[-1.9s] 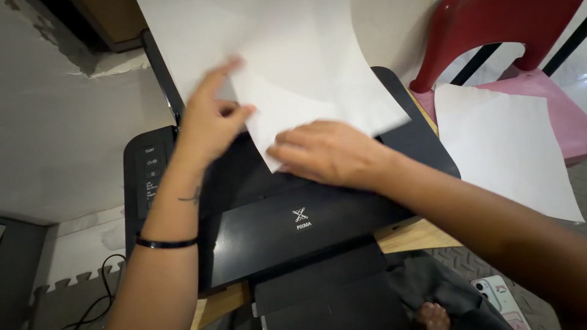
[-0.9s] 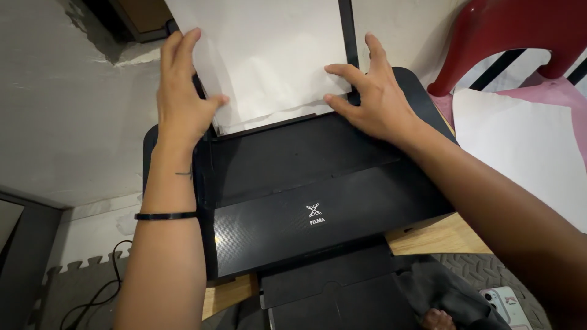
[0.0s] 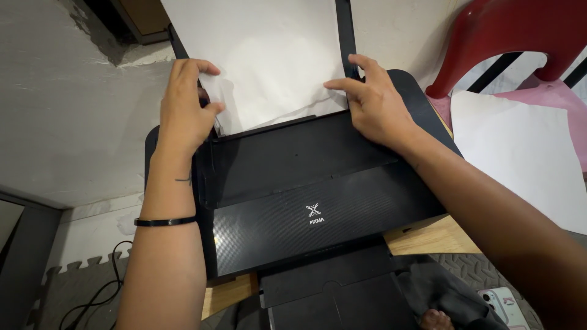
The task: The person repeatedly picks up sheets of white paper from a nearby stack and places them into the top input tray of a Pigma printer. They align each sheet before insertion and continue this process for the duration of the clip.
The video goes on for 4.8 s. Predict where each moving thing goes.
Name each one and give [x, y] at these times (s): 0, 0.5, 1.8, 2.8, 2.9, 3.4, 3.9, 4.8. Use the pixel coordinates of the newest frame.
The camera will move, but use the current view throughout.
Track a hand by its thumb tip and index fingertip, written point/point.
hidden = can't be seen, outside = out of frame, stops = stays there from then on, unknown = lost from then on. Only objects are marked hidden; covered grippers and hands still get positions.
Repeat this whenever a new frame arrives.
white paper sheet: [264, 55] [263, 58] [268, 62] [279, 62] [279, 62] [279, 62] [279, 62] hidden
white paper sheet: [520, 156] [520, 156] [520, 156] [520, 156] [520, 156] [529, 154] [515, 139] [269, 59]
left hand: [223, 109]/[214, 76] [218, 106]/[218, 95] [212, 91]/[204, 82] [358, 151]/[361, 136] [351, 140]/[352, 127] [343, 135]/[344, 126] [337, 126]/[350, 106] [217, 69]/[198, 28]
right hand: [353, 96]/[330, 84] [356, 95]/[332, 83] [359, 95]/[340, 74] [480, 198]/[484, 165] [473, 208]/[476, 170] [470, 199]/[473, 168] [510, 138]/[499, 131] [338, 105]/[340, 75]

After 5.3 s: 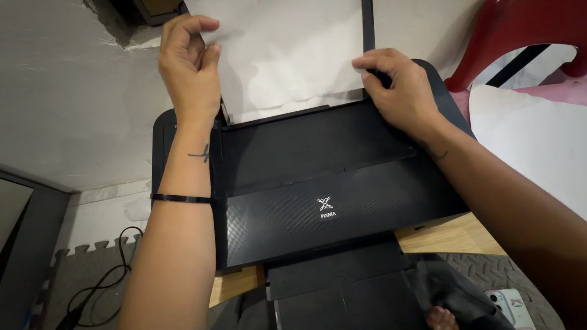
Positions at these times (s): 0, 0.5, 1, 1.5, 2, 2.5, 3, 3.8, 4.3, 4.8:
white paper sheet: [541, 149] [541, 149] [541, 149] [541, 149] [541, 149] [541, 149] [541, 149] [583, 146] [577, 146] [528, 40]
left hand: [217, 48]/[213, 27] [231, 72]/[221, 43] [266, 113]/[230, 71] [229, 86]/[230, 78] [217, 87]/[221, 75] [352, 120]/[359, 115] [388, 136]/[392, 134] [384, 133]/[388, 131] [381, 134]/[385, 133] [350, 103]/[363, 92]
right hand: [365, 77]/[357, 65] [362, 88]/[355, 80] [359, 91]/[353, 88] [358, 99]/[354, 92] [357, 96]/[352, 78] [490, 134]/[495, 113] [487, 208]/[490, 179] [494, 204]/[486, 168] [521, 191]/[502, 167] [447, 107]/[428, 84]

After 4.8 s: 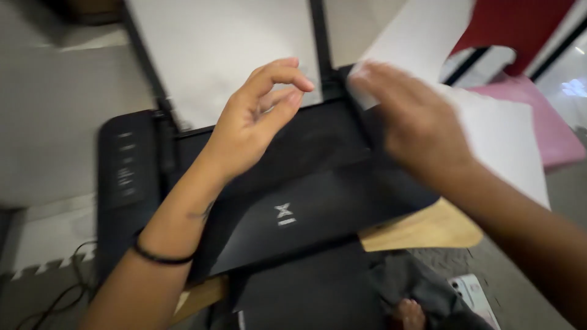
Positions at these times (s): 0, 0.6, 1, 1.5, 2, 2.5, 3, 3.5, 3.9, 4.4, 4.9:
white paper sheet: [417, 41] [232, 34] [227, 31] [234, 31] [235, 36] [236, 25] [265, 61] [291, 62] [237, 30] stops
left hand: [291, 103]/[303, 93] [184, 84]/[173, 39] [155, 74]/[153, 45] [196, 113]/[166, 68] [168, 92]/[165, 77] [178, 93]/[180, 90] [249, 149]/[228, 123] [257, 146]/[276, 125] [360, 135]/[377, 130] [469, 177]/[472, 165] [467, 178]/[471, 164]
right hand: [383, 105]/[363, 83] [244, 151]/[227, 114] [301, 74]/[308, 57] [284, 104]/[302, 44] [300, 80]/[315, 39] [310, 106]/[321, 60] [337, 129]/[344, 90] [353, 129]/[369, 93] [393, 95]/[395, 76] [469, 202]/[483, 175] [453, 202]/[450, 171]

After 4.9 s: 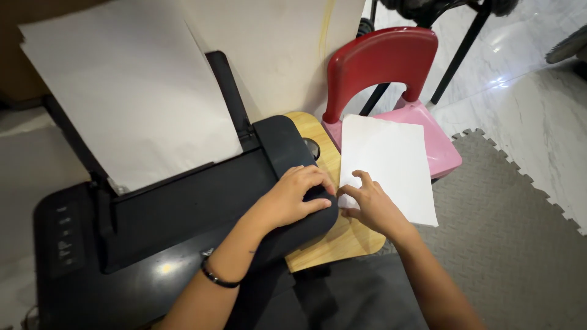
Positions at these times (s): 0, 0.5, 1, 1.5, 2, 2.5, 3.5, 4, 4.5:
white paper sheet: [388, 167] [388, 167] [389, 170] [386, 173] [346, 147] [171, 120] [113, 92] [113, 75] [106, 82]
left hand: [328, 207]/[329, 195] [327, 207]/[328, 194] [326, 211]/[327, 199] [325, 213]/[326, 200] [299, 173]/[308, 161] [117, 161]/[107, 131] [98, 163]/[54, 116] [98, 173]/[41, 107] [84, 177]/[34, 115]
right hand: [345, 217]/[339, 192] [346, 214]/[338, 193] [347, 215]/[348, 177] [350, 208]/[356, 188] [340, 174]/[335, 159] [175, 201]/[163, 172] [140, 95]/[110, 21] [164, 132]/[103, 60] [164, 159]/[121, 94]

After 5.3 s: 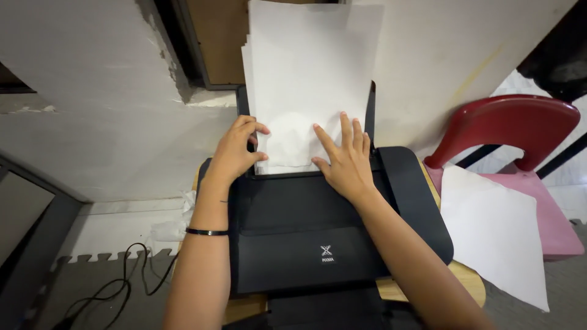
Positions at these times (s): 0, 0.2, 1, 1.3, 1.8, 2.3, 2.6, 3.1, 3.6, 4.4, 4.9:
white paper sheet: [310, 92] [302, 95] [291, 95] [289, 93] [298, 98] [302, 103] [303, 103] [300, 103] [299, 103] [303, 103] [304, 106]
left hand: [267, 159]/[266, 136] [262, 153]/[263, 144] [268, 153]/[266, 135] [268, 153]/[267, 143] [262, 151]/[260, 143] [260, 161]/[257, 157] [260, 147]/[253, 143] [251, 126]/[248, 117] [255, 127]/[249, 130] [265, 131]/[241, 99] [268, 136]/[247, 107]
right hand: [314, 159]/[316, 127] [316, 157]/[317, 126] [350, 144]/[376, 113] [348, 153]/[374, 113] [347, 153]/[370, 117] [350, 146]/[371, 125] [351, 141]/[372, 126] [366, 120]/[370, 117] [365, 119]/[364, 122] [347, 143]/[360, 139] [350, 140]/[362, 136]

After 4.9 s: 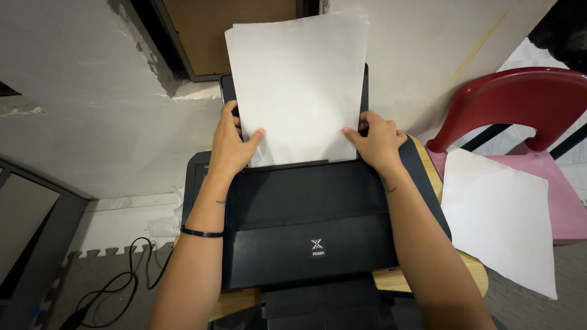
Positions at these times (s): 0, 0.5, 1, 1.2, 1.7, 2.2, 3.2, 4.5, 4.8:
thin bunch of white paper sheets: [499, 216] [499, 216] [499, 216] [499, 216] [499, 216] [499, 216] [516, 217] [445, 180] [441, 174]
left hand: [259, 129]/[235, 100] [245, 117]/[229, 88] [244, 117]/[237, 86] [246, 115]/[242, 111] [262, 133]/[244, 114] [374, 180]/[379, 165] [480, 231]/[489, 219] [390, 175]/[387, 161] [385, 169]/[380, 161]
right hand: [346, 127]/[359, 123] [354, 121]/[375, 88] [350, 119]/[366, 95] [350, 119]/[354, 120] [346, 132]/[363, 113] [450, 188]/[458, 173] [498, 229]/[499, 221] [503, 201]/[520, 190] [518, 207]/[490, 200]

